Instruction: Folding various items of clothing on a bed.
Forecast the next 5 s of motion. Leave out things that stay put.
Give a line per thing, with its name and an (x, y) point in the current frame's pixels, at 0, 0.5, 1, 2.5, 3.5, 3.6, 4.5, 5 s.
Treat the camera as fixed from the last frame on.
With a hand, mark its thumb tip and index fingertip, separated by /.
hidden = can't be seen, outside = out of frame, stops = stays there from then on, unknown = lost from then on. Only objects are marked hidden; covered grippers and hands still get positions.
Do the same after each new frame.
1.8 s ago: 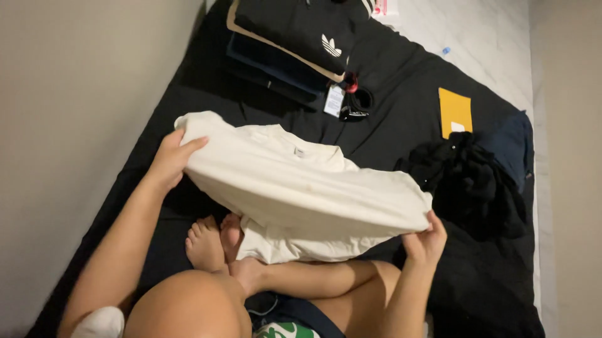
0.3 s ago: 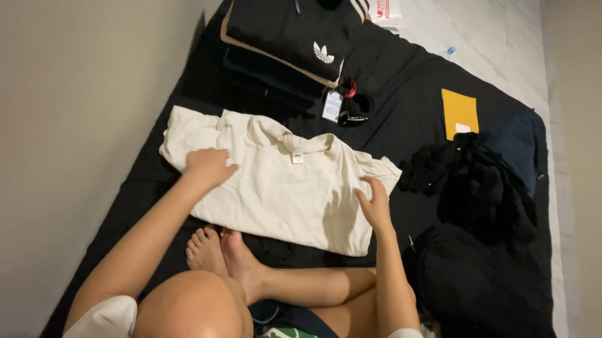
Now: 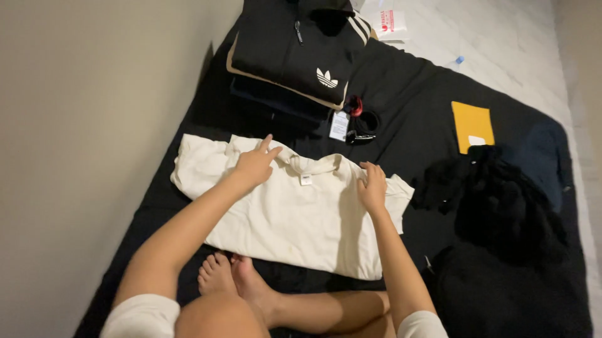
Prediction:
white T-shirt: (296, 211) (295, 196) (305, 192) (403, 197) (389, 116) (389, 88) (303, 186) (306, 159)
left hand: (269, 166)/(281, 147) (262, 155)/(261, 137) (280, 154)/(288, 146) (339, 192)/(347, 198) (216, 36)/(210, 3) (180, 33)/(167, 8) (214, 232)/(208, 239) (192, 166)/(209, 161)
right hand: (361, 178)/(362, 162) (356, 179)/(367, 169) (369, 183)/(372, 176) (365, 229)/(363, 222) (593, 196)/(590, 173) outside (411, 262)/(416, 250) (428, 200)/(430, 194)

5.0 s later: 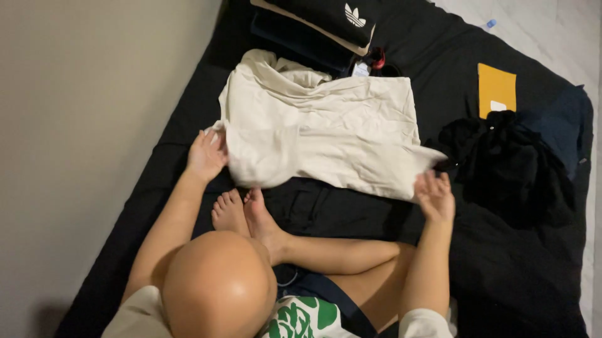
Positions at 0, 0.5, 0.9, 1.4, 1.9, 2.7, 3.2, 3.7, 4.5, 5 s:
white T-shirt: (318, 130) (314, 132) (314, 132) (316, 139) (298, 136) (295, 136) (306, 134) (307, 128) (311, 146) (318, 140)
left hand: (201, 129)/(218, 126) (220, 158)/(206, 140) (210, 146)/(204, 140) (220, 161)/(214, 150) (215, 157)/(210, 147) (207, 163)/(201, 169) (211, 166)/(207, 167) (205, 162)/(203, 164) (205, 159)/(200, 163) (204, 159)/(206, 156)
right hand: (440, 181)/(443, 175) (406, 187)/(414, 187) (413, 186)/(413, 189) (421, 201)/(440, 192) (265, 197)/(259, 176) (262, 151)/(258, 132) (310, 177)/(319, 156) (305, 181)/(316, 159) (392, 215)/(405, 207) (398, 210)/(399, 217)

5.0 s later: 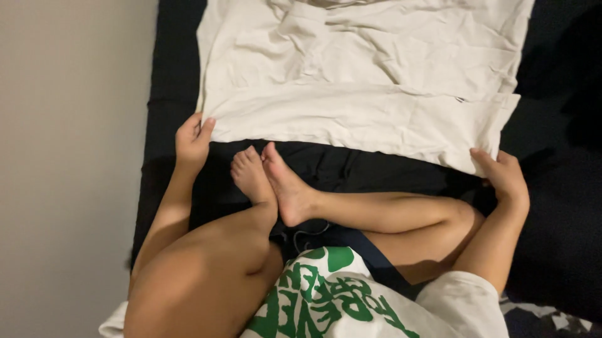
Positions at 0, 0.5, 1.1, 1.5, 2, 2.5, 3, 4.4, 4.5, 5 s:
white T-shirt: (357, 66) (360, 68) (352, 68) (355, 70) (355, 72) (350, 93) (340, 92) (323, 73) (323, 73) (322, 86)
left hand: (214, 120)/(217, 114) (211, 120)/(212, 122) (208, 124)/(203, 121) (212, 126)/(211, 126) (208, 127)/(210, 126) (202, 138)/(200, 144) (191, 130)/(184, 137) (230, 13)/outside (245, 27)/(244, 10) (232, 35)/(236, 31)
right hand: (473, 150)/(474, 156) (470, 168)/(471, 172) (464, 161)/(462, 162) (463, 161)/(465, 157) (465, 167)/(467, 170) (468, 178)/(470, 179) (467, 139)/(488, 136) (443, 54)/(472, 30) (371, 75)/(369, 60) (312, 65)/(313, 50)

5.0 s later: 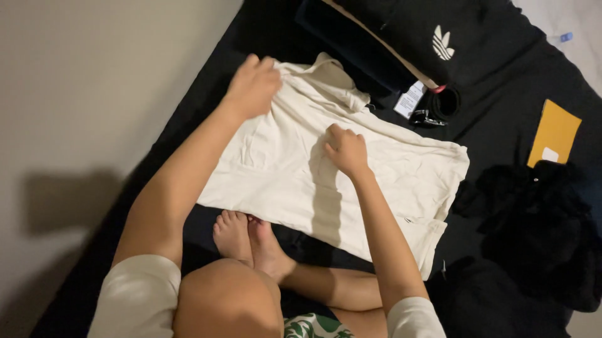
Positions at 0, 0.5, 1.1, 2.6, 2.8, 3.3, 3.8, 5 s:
left hand: (268, 97)/(273, 95) (279, 153)/(287, 138) (275, 192)/(280, 167) (255, 188)/(253, 157) (257, 175)/(252, 153) (272, 177)/(280, 152) (268, 177)/(278, 158) (283, 173)/(286, 148)
right hand: (324, 145)/(328, 133) (287, 159)/(291, 135) (265, 165)/(253, 133) (314, 160)/(329, 133) (323, 167)/(337, 143) (379, 236)/(378, 212) (331, 222)/(333, 194) (382, 214)/(400, 194)

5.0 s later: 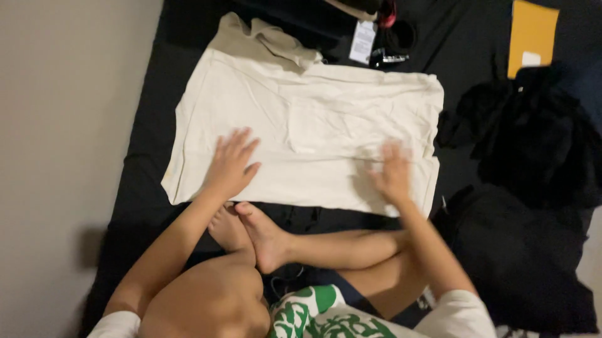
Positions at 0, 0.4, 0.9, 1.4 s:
left hand: (256, 164)/(250, 138) (241, 161)/(235, 133) (246, 158)/(238, 129) (247, 129)/(249, 102)
right hand: (371, 173)/(383, 148) (271, 155)/(282, 124) (397, 128)/(422, 112) (353, 100)/(367, 68)

